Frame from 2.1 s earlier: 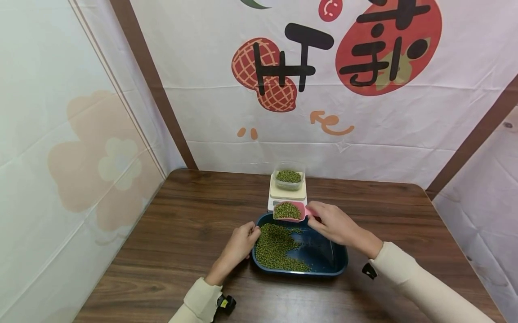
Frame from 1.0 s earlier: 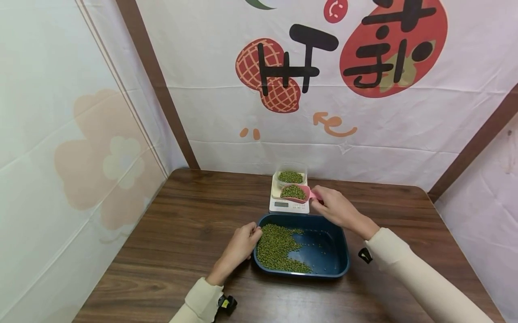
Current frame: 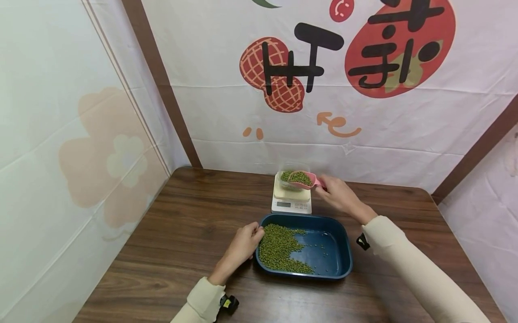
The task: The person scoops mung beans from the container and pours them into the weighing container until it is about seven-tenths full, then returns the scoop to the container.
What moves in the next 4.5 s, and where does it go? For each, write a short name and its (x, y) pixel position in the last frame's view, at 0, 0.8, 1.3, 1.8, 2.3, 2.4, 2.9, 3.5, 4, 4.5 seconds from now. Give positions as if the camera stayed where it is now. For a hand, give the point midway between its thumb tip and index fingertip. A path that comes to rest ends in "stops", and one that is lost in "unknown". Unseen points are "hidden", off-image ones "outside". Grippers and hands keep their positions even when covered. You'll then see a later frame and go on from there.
right hand: (308, 188) (311, 181) (310, 179) (309, 178) (310, 178) (310, 178) (310, 178) (309, 176) stops

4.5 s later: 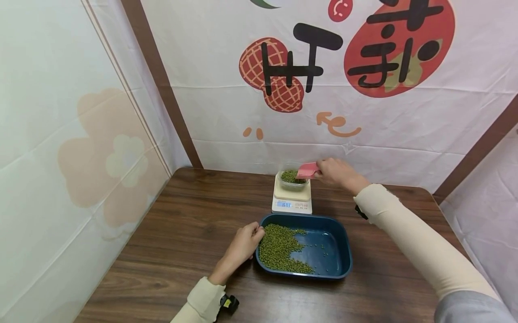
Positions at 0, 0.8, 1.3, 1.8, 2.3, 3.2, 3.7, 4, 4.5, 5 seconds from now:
pink plastic scoop: (308, 170) (309, 170) (307, 170) (305, 172) (304, 178) (306, 190) (307, 197) (309, 201) (315, 212) (320, 223)
right hand: (307, 173) (309, 173) (308, 173) (307, 176) (308, 183) (310, 194) (313, 201) (314, 205) (321, 213) (327, 224)

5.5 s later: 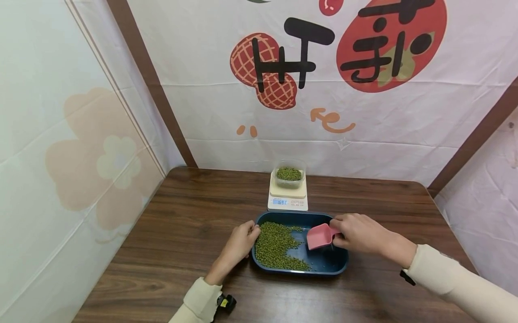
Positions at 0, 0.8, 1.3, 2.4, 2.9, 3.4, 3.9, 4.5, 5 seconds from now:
pink plastic scoop: (321, 236) (326, 249) (322, 254) (304, 255) (297, 255) (289, 254) (283, 255) (278, 254) (275, 253)
right hand: (326, 236) (328, 246) (327, 252) (308, 256) (301, 257) (293, 256) (289, 257) (282, 256) (278, 254)

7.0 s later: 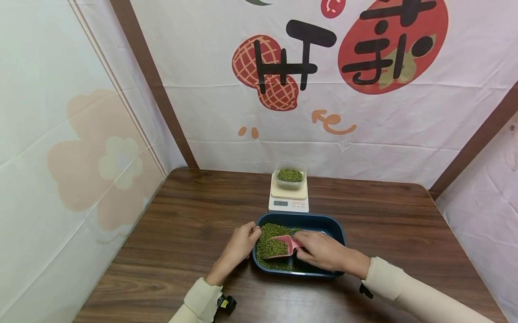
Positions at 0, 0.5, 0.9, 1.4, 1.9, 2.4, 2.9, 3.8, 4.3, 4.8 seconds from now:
pink plastic scoop: (280, 247) (282, 242) (285, 238) (287, 228) (291, 218) (293, 209) (297, 196) (301, 179) (303, 174) (304, 170)
right hand: (285, 249) (289, 245) (291, 240) (294, 231) (296, 222) (299, 214) (301, 202) (306, 187) (307, 180) (306, 176)

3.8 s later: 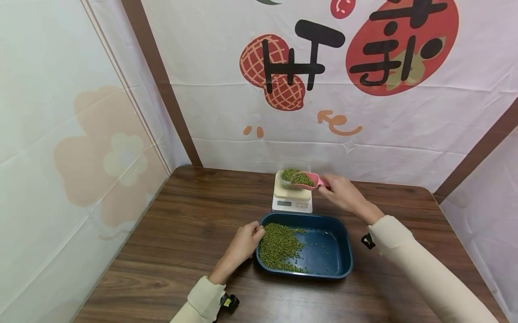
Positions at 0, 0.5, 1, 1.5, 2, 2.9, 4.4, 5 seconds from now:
pink plastic scoop: (307, 180) (308, 175) (310, 171) (310, 171) (311, 171) (310, 168) stops
right hand: (311, 188) (313, 181) (311, 177) (310, 176) (311, 175) (310, 172) stops

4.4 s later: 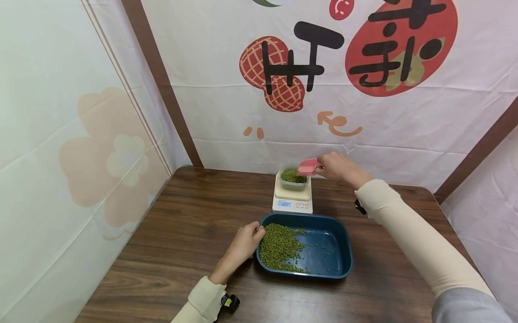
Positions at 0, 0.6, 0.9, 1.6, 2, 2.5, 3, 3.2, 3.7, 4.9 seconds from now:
pink plastic scoop: (308, 167) (309, 167) (308, 168) (307, 173) (306, 179) (302, 191) (295, 207) (292, 212) (289, 222) (291, 239)
right hand: (309, 170) (310, 170) (309, 172) (309, 177) (309, 182) (307, 194) (302, 208) (298, 213) (296, 222) (295, 237)

